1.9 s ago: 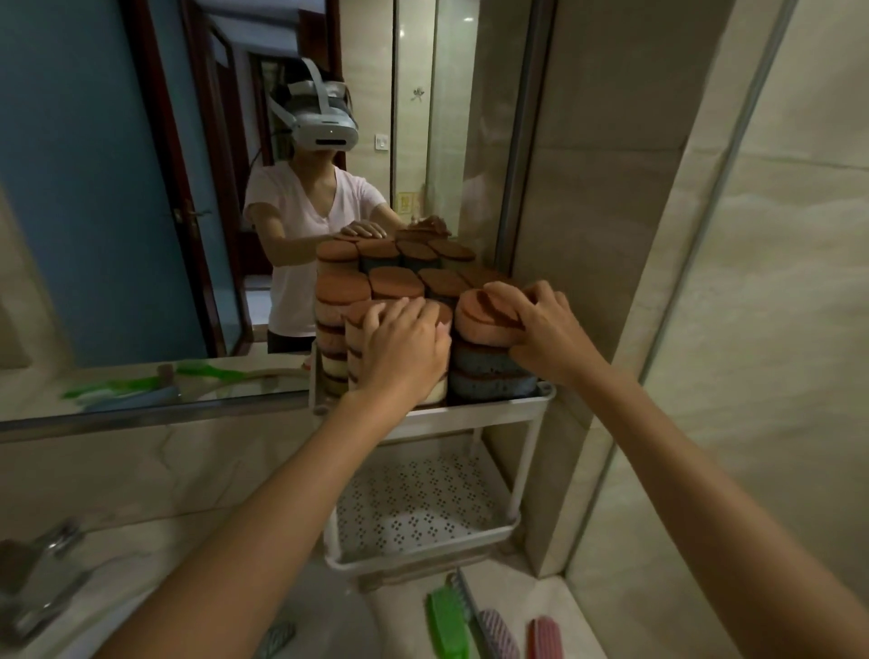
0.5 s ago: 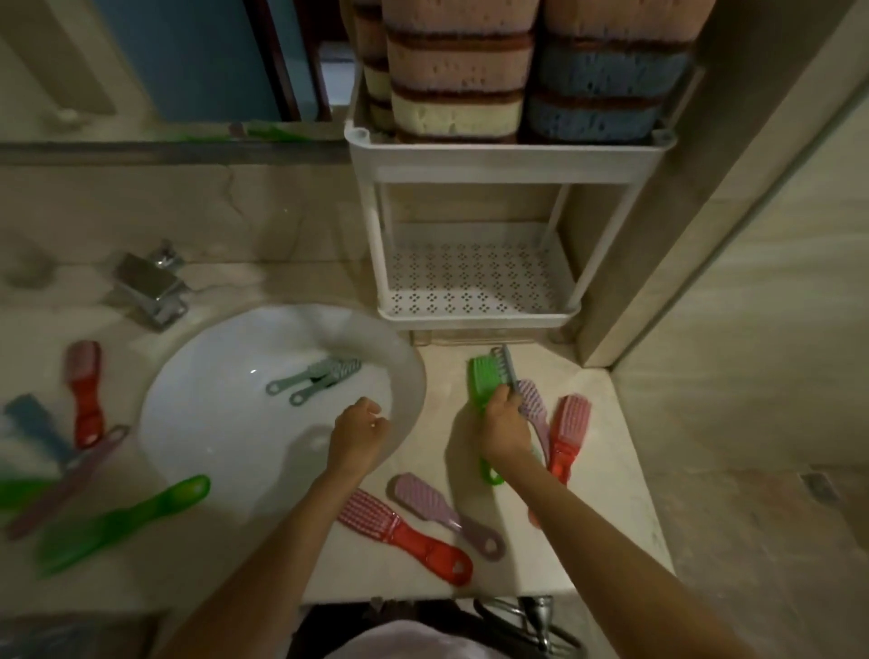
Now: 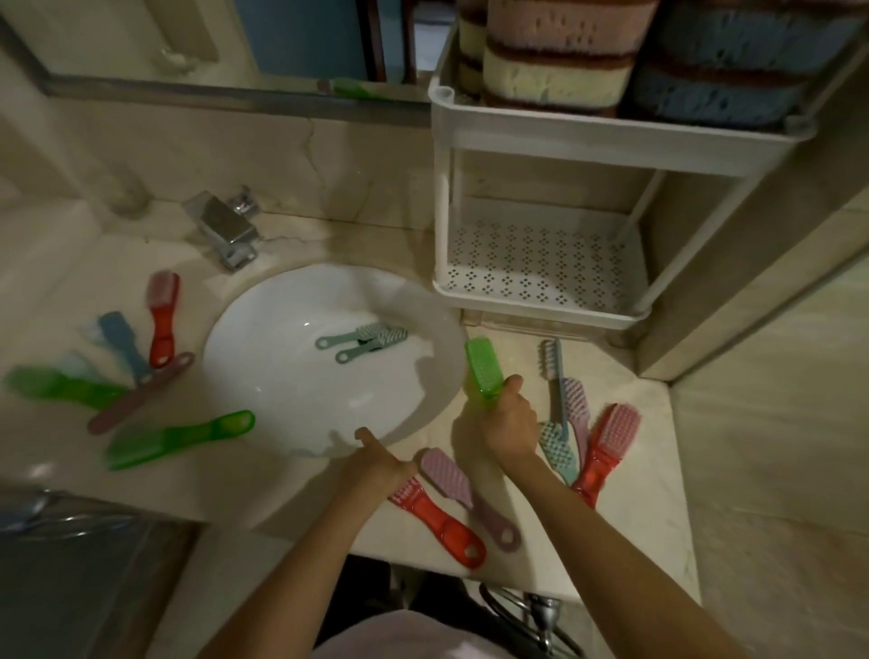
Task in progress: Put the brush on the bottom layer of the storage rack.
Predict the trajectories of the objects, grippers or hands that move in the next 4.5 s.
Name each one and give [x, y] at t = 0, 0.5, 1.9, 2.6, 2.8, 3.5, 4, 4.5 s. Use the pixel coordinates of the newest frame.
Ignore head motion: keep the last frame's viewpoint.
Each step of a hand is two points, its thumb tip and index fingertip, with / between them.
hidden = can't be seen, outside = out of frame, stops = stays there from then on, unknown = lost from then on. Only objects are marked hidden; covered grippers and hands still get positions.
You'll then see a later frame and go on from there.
green scrub brush: [490, 385] [505, 336] [531, 267] [494, 256] [495, 245] stops
red scrub brush: [432, 515] [420, 406] [477, 241] [470, 245] [471, 239] [468, 251] stops
red scrub brush: [602, 459] [602, 459] [602, 459] [602, 459] [602, 459] [597, 467] [588, 404] [340, 380]
left hand: [425, 451]/[359, 429] [450, 352]/[418, 314] [472, 257]/[463, 232] [473, 262]/[456, 236] [472, 264]/[474, 246] [510, 402]/[526, 397] [464, 373]/[478, 374] [244, 408]/[247, 390]
right hand: [491, 400]/[511, 386] [498, 359]/[519, 339] [532, 254]/[538, 259] [499, 260]/[499, 265] [525, 266]/[525, 252] [584, 454]/[606, 471] [592, 412]/[594, 417] [343, 378]/[344, 372]

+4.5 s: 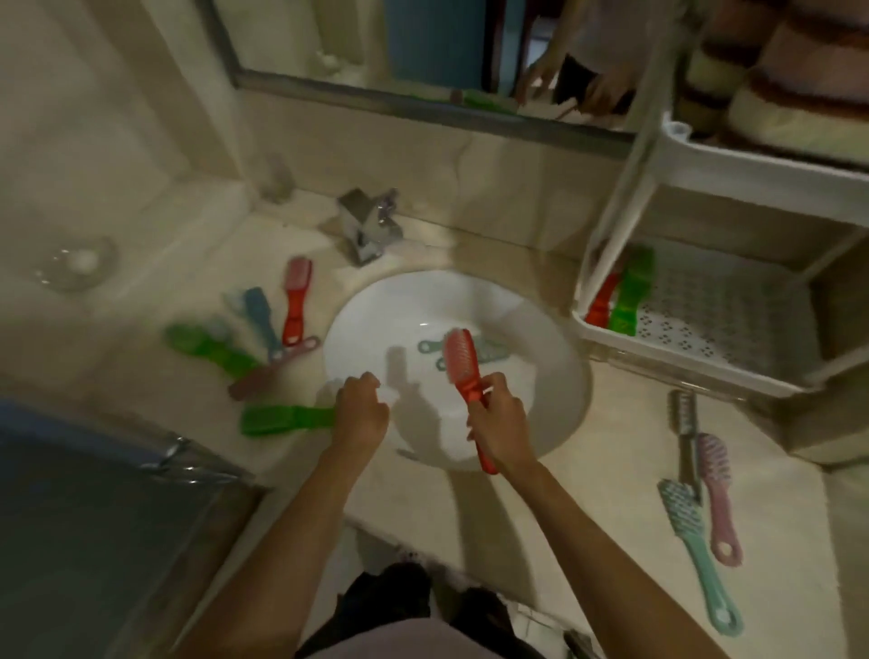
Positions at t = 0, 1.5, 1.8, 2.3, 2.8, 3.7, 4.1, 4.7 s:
red scrub brush: [471, 394] [717, 333] [680, 304] [675, 302] [669, 300] [662, 303] stops
green scrub brush: [301, 419] [662, 326] [646, 300] [674, 302] [708, 327] [693, 297] [689, 313] [689, 313]
left hand: [373, 403]/[373, 385] [640, 331]/[702, 316] [626, 300]/[685, 269] [713, 310]/[720, 306] [667, 292]/[692, 280] [623, 319]/[644, 315] [387, 347]/[398, 342] [218, 344]/[171, 352]
right hand: [477, 394]/[475, 387] [727, 340]/[711, 332] [693, 293]/[697, 293] [701, 289]/[688, 289] [722, 310]/[716, 299] [717, 310]/[716, 291] [460, 355]/[451, 349] [282, 306]/[301, 305]

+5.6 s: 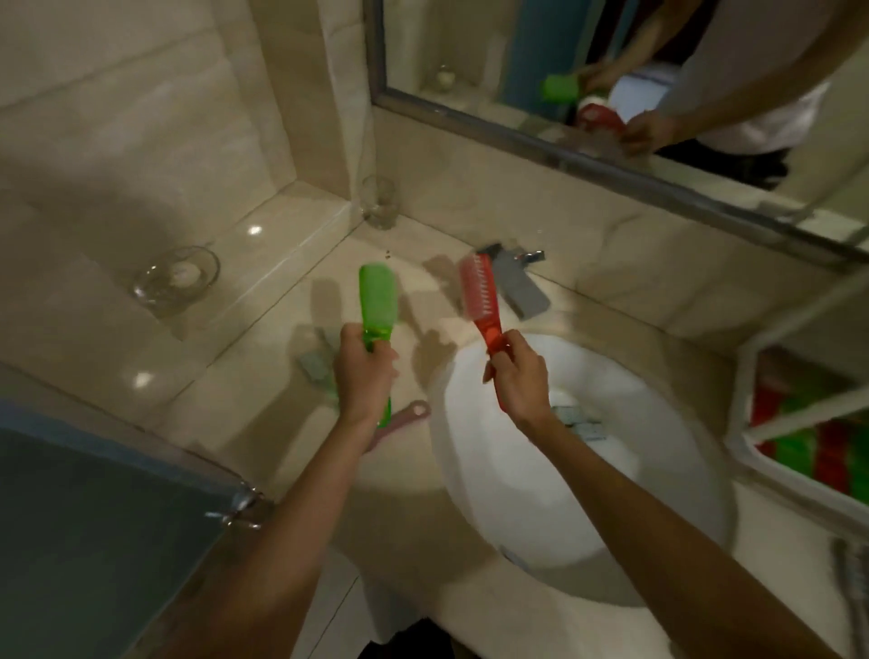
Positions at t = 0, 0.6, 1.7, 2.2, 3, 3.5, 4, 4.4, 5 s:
green scrub brush: [377, 333] outside outside outside outside outside outside stops
red scrub brush: [489, 326] outside outside outside stops
blue-gray brush with white bristles: [865, 613] [865, 613] [865, 613] [865, 613] [865, 613] [865, 613] outside outside outside
mauve-pink brush: outside outside outside outside outside outside outside outside [791, 546]
left hand: [379, 347]/[378, 337] [835, 509]/[849, 528] outside/[865, 430] outside [863, 480]/outside outside [851, 568]/[849, 567] outside [779, 549]/[782, 536]
right hand: [499, 352]/[488, 357] outside outside outside outside outside outside outside outside

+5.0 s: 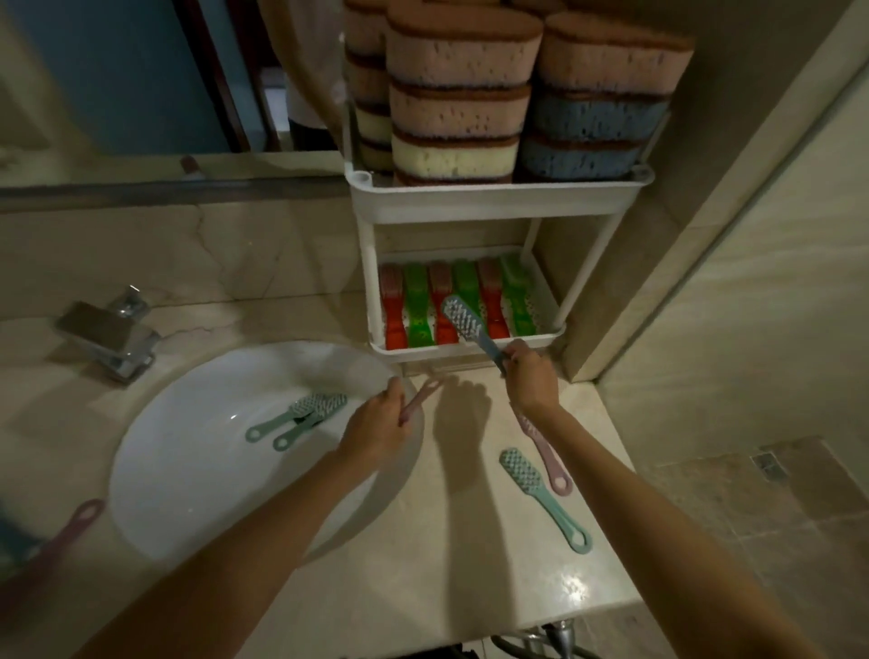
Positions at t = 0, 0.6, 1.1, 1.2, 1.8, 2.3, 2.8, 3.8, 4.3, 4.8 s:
blue-gray brush with white bristles: [483, 340] [430, 337] [434, 336] stops
mauve-pink brush: [410, 404] [408, 355] [451, 322] [462, 315] [436, 324] stops
mauve-pink brush: [546, 452] [546, 452] [546, 452] [546, 452] [546, 452] [546, 452] [543, 434] [540, 349] [515, 287] [503, 290]
mint-green brush: [545, 497] [545, 497] [545, 497] [545, 497] [545, 497] [545, 497] [546, 496] [479, 374] [450, 302] [438, 308]
left hand: [410, 410]/[404, 401] [398, 374]/[385, 359] [442, 340]/[434, 318] [448, 335]/[440, 308] [417, 328]/[415, 313] [416, 342]/[410, 320] [506, 447]/[514, 437] [472, 388]/[467, 358] [446, 298]/[450, 280] [442, 316]/[439, 309]
right hand: [507, 357]/[506, 355] [450, 332]/[438, 332] [475, 297]/[463, 304] [489, 294]/[478, 296] [460, 321]/[446, 322] [492, 331]/[478, 320] [543, 450]/[558, 451] [545, 373]/[549, 372] [521, 309]/[523, 319] [515, 311]/[512, 322]

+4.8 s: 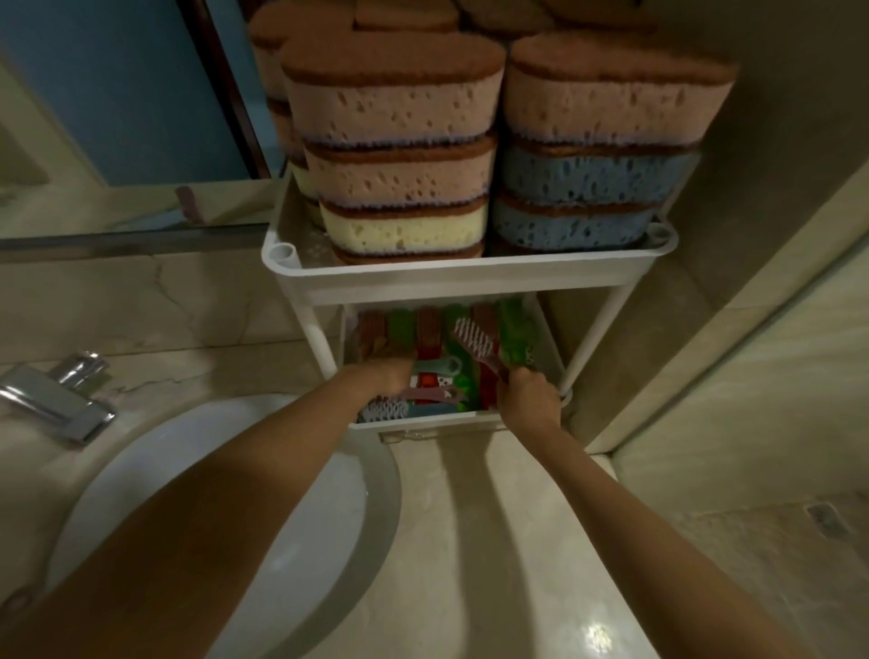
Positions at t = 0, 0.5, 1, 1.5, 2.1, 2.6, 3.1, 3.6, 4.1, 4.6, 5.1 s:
mauve-pink brush: [490, 359] [485, 362] [470, 400] [458, 402] [450, 405] stops
mint-green brush: [421, 367] [428, 380] [424, 370] [375, 370] stops
mauve-pink brush: outside outside outside outside outside outside outside outside [201, 514] [460, 385] [438, 385]
mint-green brush: hidden hidden hidden hidden outside outside outside outside [100, 510] [384, 420] [376, 401]
left hand: [425, 377]/[424, 365] [431, 390]/[427, 364] [418, 376]/[411, 374] [391, 387]/[408, 377] outside/[35, 617] outside outside outside [91, 533]/[84, 517] [378, 443]/[382, 415] [370, 404]/[373, 396]
right hand: [508, 376]/[507, 388] [510, 379]/[502, 374] [492, 393]/[471, 394] [481, 397]/[457, 384] [139, 601]/[124, 590] outside outside/[14, 608] [25, 615]/[50, 592] [247, 511]/[260, 488] [482, 387]/[475, 352] [458, 379]/[433, 362]

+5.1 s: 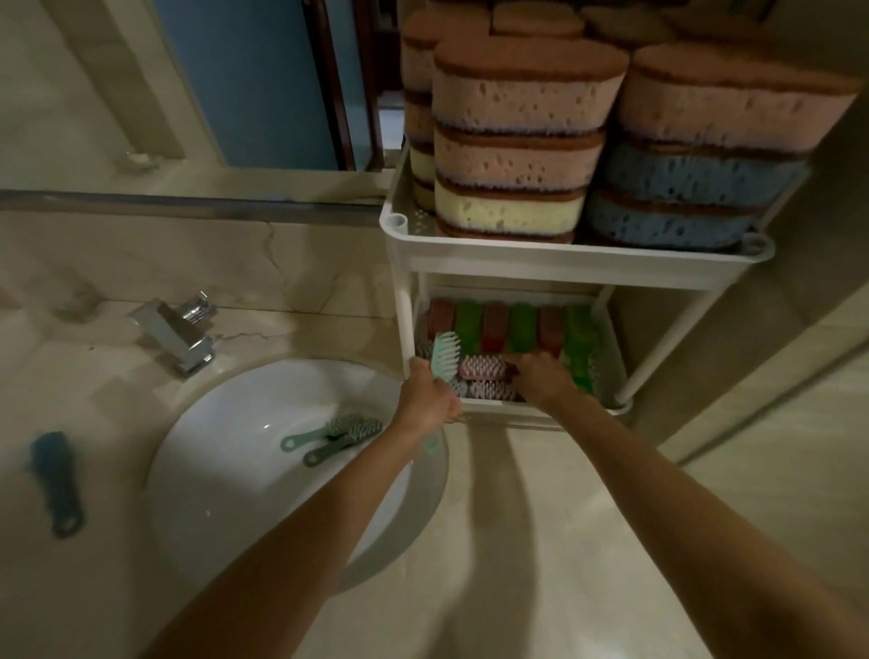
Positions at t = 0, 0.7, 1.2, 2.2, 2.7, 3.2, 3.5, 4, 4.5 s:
mint-green brush: [441, 376] [450, 379] [497, 370] [499, 360] [517, 361] hidden hidden hidden hidden
mint-green brush: [13, 470] [13, 470] [13, 470] [13, 470] [13, 470] [13, 470] [13, 470] [1, 467] [33, 469]
blue-gray brush with white bristles: [58, 482] [58, 482] [58, 482] [58, 482] [58, 482] [58, 482] [58, 482] [63, 472] [166, 425]
left hand: [435, 378]/[438, 371] [439, 382]/[451, 371] [494, 361]/[492, 363] [444, 384]/[453, 353] [405, 388]/[422, 377] [97, 492]/[103, 479] [14, 494]/outside [31, 473]/[28, 481] [59, 477]/[43, 473]
right hand: [518, 372]/[495, 352] [523, 375]/[500, 362] [494, 336]/[494, 341] [491, 352]/[478, 339] [465, 358]/[460, 347] [181, 491]/[174, 484] [99, 498]/[111, 490] [46, 490]/[76, 474] [163, 436]/[173, 439]

